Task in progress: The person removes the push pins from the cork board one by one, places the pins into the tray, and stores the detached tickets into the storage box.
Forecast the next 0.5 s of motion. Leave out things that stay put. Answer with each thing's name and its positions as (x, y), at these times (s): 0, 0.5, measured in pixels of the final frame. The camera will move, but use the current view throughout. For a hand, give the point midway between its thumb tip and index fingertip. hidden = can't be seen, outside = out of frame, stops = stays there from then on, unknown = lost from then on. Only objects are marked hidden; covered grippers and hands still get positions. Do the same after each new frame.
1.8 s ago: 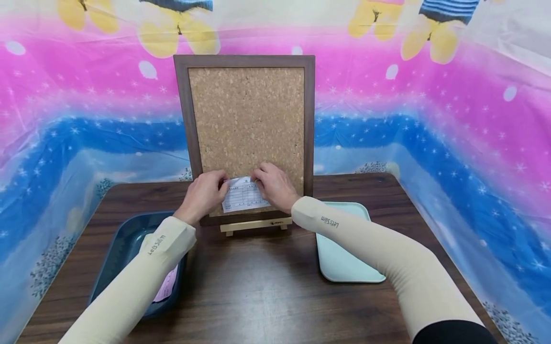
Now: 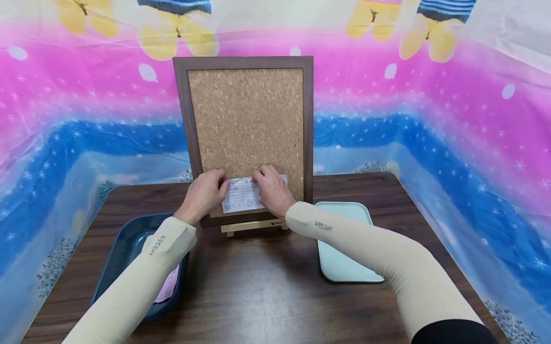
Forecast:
white printed paper ticket: (249, 194) (239, 188)
left hand: (227, 184) (210, 179)

